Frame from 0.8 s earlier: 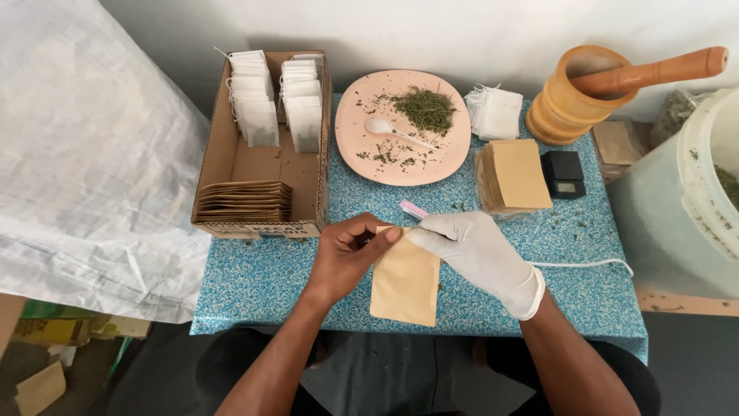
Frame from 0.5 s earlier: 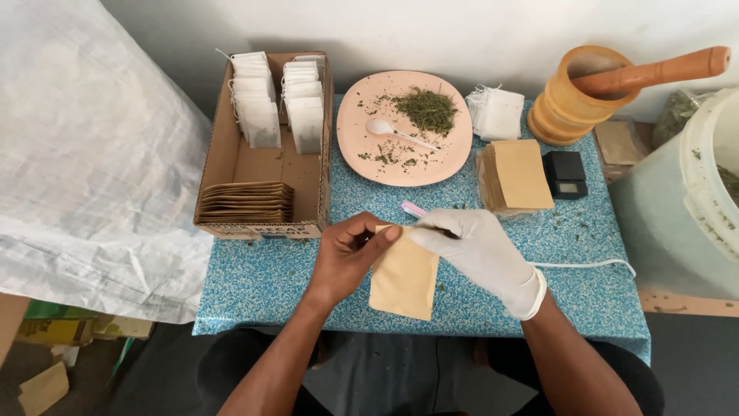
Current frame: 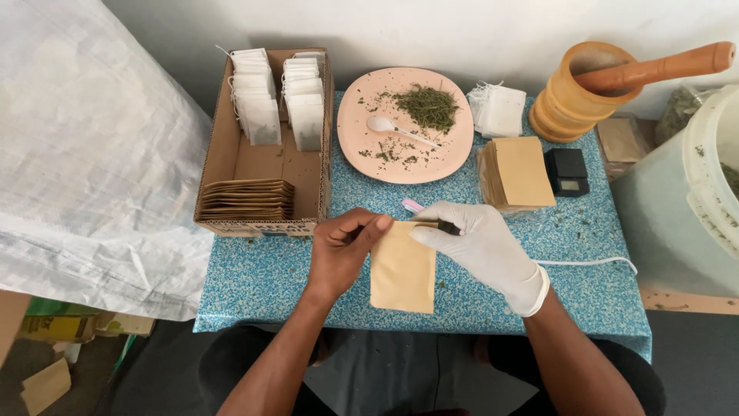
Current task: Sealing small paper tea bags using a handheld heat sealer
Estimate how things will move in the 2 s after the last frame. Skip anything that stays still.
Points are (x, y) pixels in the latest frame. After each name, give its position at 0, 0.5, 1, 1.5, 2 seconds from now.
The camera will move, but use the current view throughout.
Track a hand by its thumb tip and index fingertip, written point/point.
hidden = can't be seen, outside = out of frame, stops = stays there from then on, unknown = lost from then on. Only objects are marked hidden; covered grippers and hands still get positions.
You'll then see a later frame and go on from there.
brown kraft paper pouch: (403, 267) (409, 238) (410, 259) (409, 256) (403, 260)
left hand: (387, 218)/(392, 226) (393, 228)/(397, 235) (398, 224)/(399, 212) (380, 222)/(385, 210) (381, 219)/(387, 208)
right hand: (408, 226)/(403, 226) (422, 210)/(424, 217) (422, 220)/(410, 210) (425, 221)/(411, 203) (420, 224)/(407, 203)

